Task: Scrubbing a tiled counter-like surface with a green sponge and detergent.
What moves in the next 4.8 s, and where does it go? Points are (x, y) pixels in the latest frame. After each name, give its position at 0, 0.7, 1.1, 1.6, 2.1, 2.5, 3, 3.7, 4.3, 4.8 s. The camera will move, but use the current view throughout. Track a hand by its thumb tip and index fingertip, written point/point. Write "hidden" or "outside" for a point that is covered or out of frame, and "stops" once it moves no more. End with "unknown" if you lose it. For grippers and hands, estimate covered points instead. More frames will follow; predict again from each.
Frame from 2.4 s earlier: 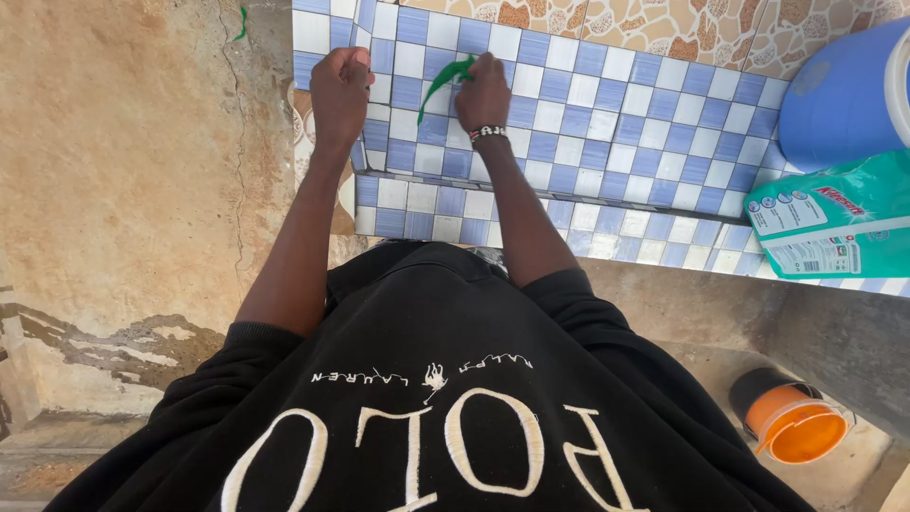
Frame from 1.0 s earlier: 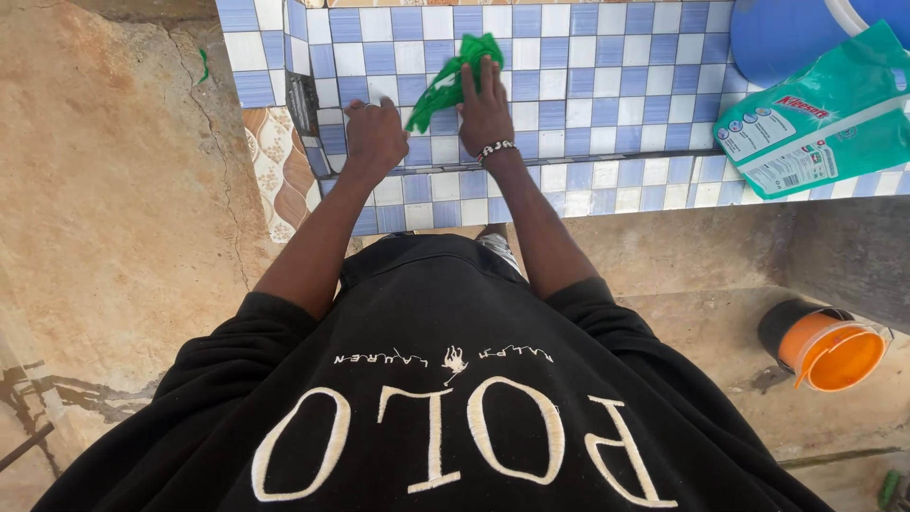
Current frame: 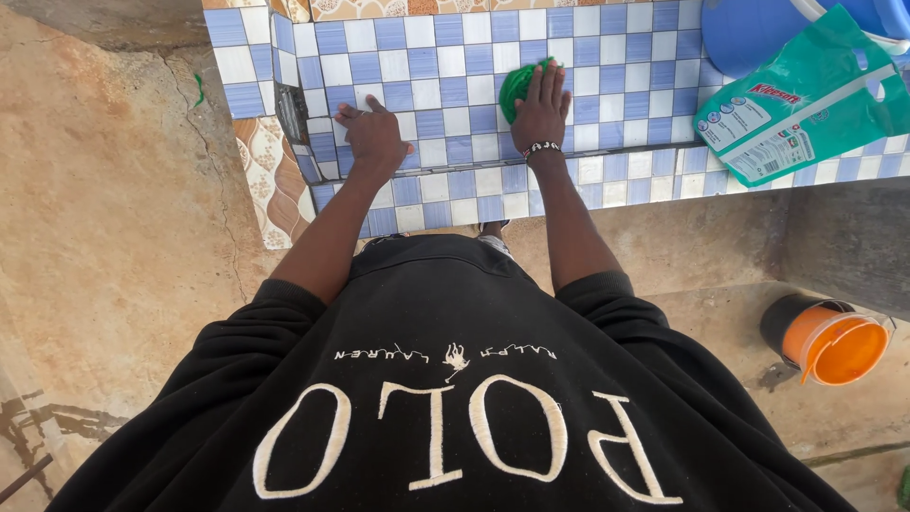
green mesh sponge: (523, 88) (470, 114) (564, 86) (515, 102) (515, 76) (516, 54) (558, 102) (621, 101) (516, 130) (466, 151)
left hand: (414, 151)/(364, 98) (416, 152)/(365, 95) (412, 155)/(358, 92) (410, 152)/(355, 92) (416, 142)/(390, 110) (426, 153)/(374, 96) (421, 153)/(368, 95) (422, 149)/(364, 96) (423, 141)/(382, 97) (419, 139)/(394, 117)
right hand: (507, 105)/(527, 67) (470, 144)/(469, 128) (564, 100)/(570, 82) (525, 103)/(519, 88) (546, 118)/(541, 108) (509, 86)/(513, 57) (513, 129)/(549, 103) (589, 111)/(628, 87) (504, 149)/(517, 136) (475, 145)/(474, 140)

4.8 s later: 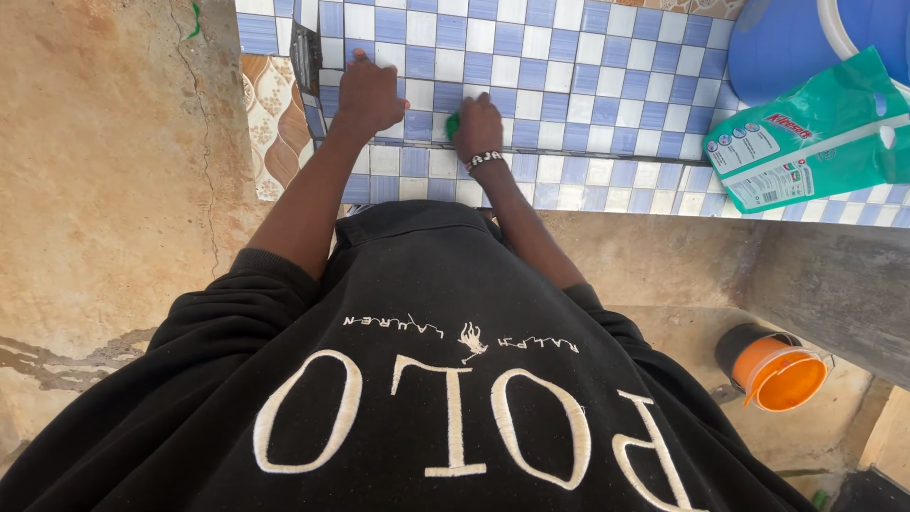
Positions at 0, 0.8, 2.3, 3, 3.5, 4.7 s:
green mesh sponge: (456, 127) (452, 140) (448, 133) (484, 120) (501, 57) (464, 129)
left hand: (408, 105)/(385, 76) (408, 75)/(380, 90) (393, 63)/(381, 76) (380, 36)/(364, 73) (397, 97)/(385, 90) (400, 143)/(394, 88)
right hand: (467, 122)/(466, 116) (459, 118)/(457, 113) (443, 113)/(443, 108) (493, 115)/(490, 118) (514, 58)/(510, 44) (491, 125)/(497, 111)

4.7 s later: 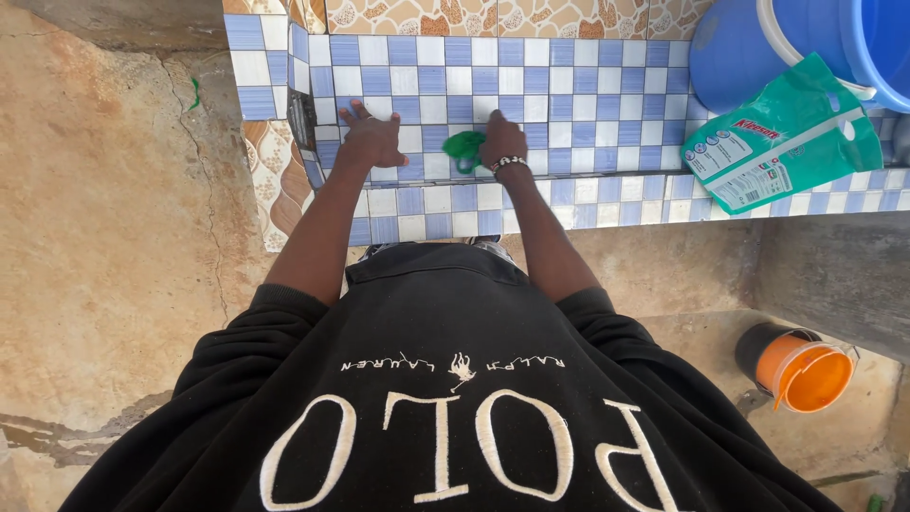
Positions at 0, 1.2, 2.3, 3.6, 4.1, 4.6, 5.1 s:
green mesh sponge: (465, 146) (531, 93) (477, 59) (395, 100) (463, 83) (483, 61) (423, 113)
left hand: (405, 166)/(395, 115) (409, 183)/(392, 109) (402, 162)/(391, 140) (377, 113)/(362, 103) (408, 155)/(377, 116) (405, 167)/(376, 117) (406, 150)/(377, 124)
right hand: (491, 140)/(495, 127) (489, 108)/(536, 82) (454, 83)/(474, 48) (400, 129)/(393, 88) (451, 120)/(452, 81) (460, 105)/(472, 53) (419, 169)/(413, 116)

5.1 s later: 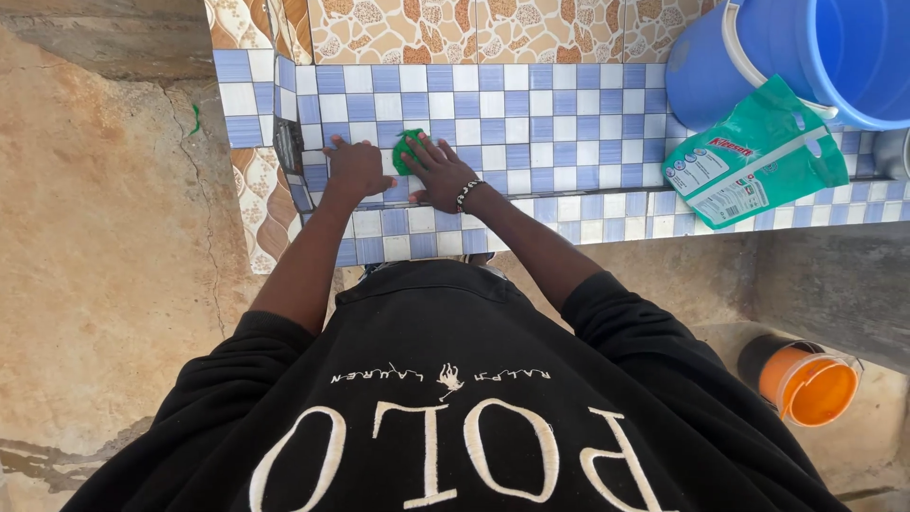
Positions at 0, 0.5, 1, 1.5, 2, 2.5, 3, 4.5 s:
green mesh sponge: (409, 151) (539, 138) (563, 107) (525, 131) (577, 154) (517, 109) (428, 159) (578, 116)
left hand: (394, 186)/(366, 161) (398, 179)/(366, 158) (395, 173)/(340, 148) (395, 174)/(335, 137) (391, 175)/(352, 142) (373, 172)/(355, 155) (371, 165)/(344, 135) (373, 154)/(331, 127)
right hand: (407, 204)/(400, 153) (496, 158)/(540, 131) (517, 132)/(561, 92) (503, 160)/(521, 123) (537, 151)/(579, 143) (482, 134)/(517, 100) (406, 185)/(434, 152) (528, 118)/(583, 106)

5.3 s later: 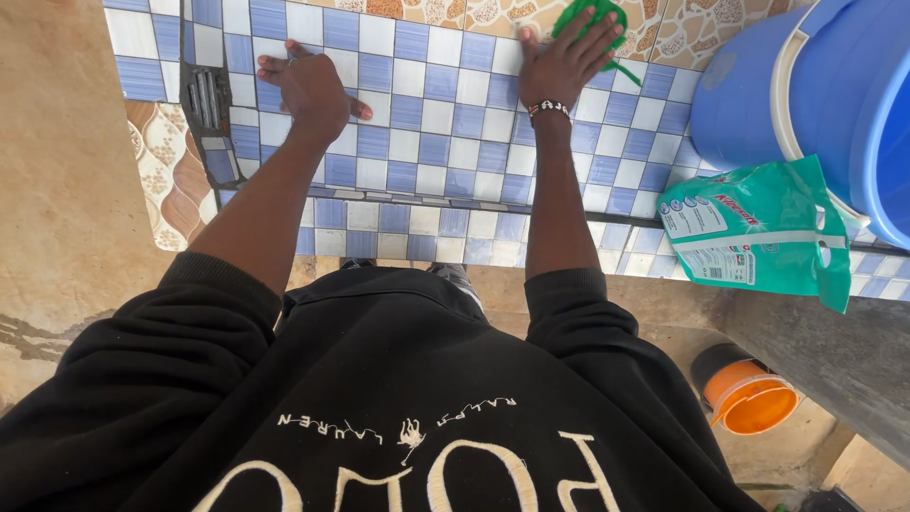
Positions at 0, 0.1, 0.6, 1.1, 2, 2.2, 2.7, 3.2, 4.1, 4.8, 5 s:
green mesh sponge: (589, 28) (531, 19) (592, 114) (470, 31) (432, 154) (438, 144) (404, 175) (443, 141) (376, 163) (383, 140) (438, 104)
left hand: (356, 109)/(286, 50) (369, 113)/(275, 43) (347, 100)/(296, 71) (359, 118)/(304, 90) (356, 113)/(297, 85) (345, 117)/(272, 58) (333, 146)/(307, 96) (336, 160)/(319, 113) (345, 192)/(320, 107) (330, 149)/(314, 82) (335, 157)/(342, 109)
right hand: (528, 29)/(598, 9) (470, 34)/outside (537, 115)/(599, 99) (414, 64)/(463, 12) (387, 195)/(421, 141) (405, 180)/(425, 134) (377, 210)/(402, 167) (393, 168)/(431, 128) (375, 201)/(370, 160) (379, 161)/(391, 122) (394, 146)/(402, 110)

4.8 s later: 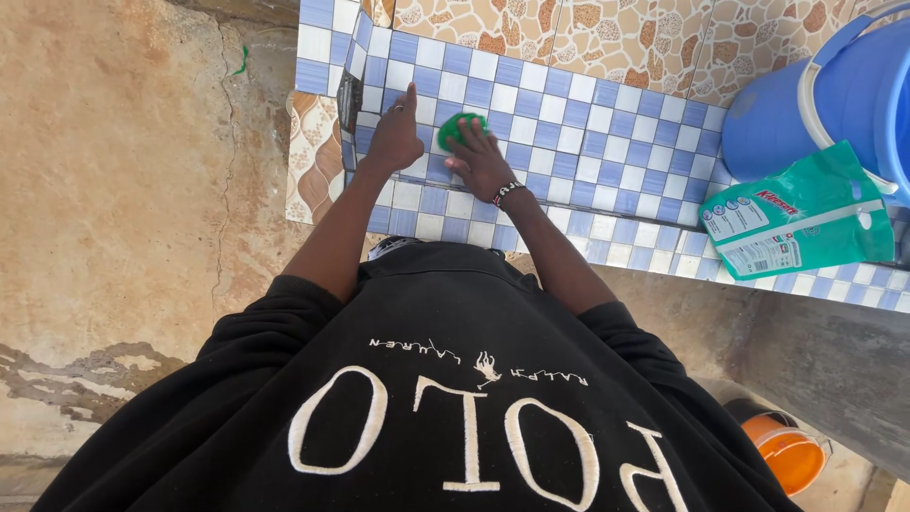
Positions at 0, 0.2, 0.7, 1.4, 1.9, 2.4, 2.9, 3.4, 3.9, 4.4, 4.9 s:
green mesh sponge: (461, 132) (511, 104) (475, 127) (531, 162) (512, 114) (542, 110) (565, 135) (599, 148) (591, 137) (572, 109) (620, 122)
left hand: (413, 141)/(409, 85) (413, 150)/(425, 111) (430, 159)/(428, 104) (444, 163)/(415, 89) (444, 165)/(411, 90) (440, 166)/(410, 90) (443, 169)/(409, 92) (443, 168)/(411, 90) (445, 168)/(408, 90) (442, 168)/(403, 92) (450, 171)/(400, 89)
right hand: (457, 148)/(468, 121) (471, 136)/(478, 111) (463, 158)/(484, 119) (477, 168)/(527, 150) (483, 139)/(520, 104) (493, 128)/(537, 107) (519, 146)/(560, 127) (555, 125)/(602, 125) (548, 134)/(593, 131) (533, 137)/(564, 102) (581, 120)/(626, 113)

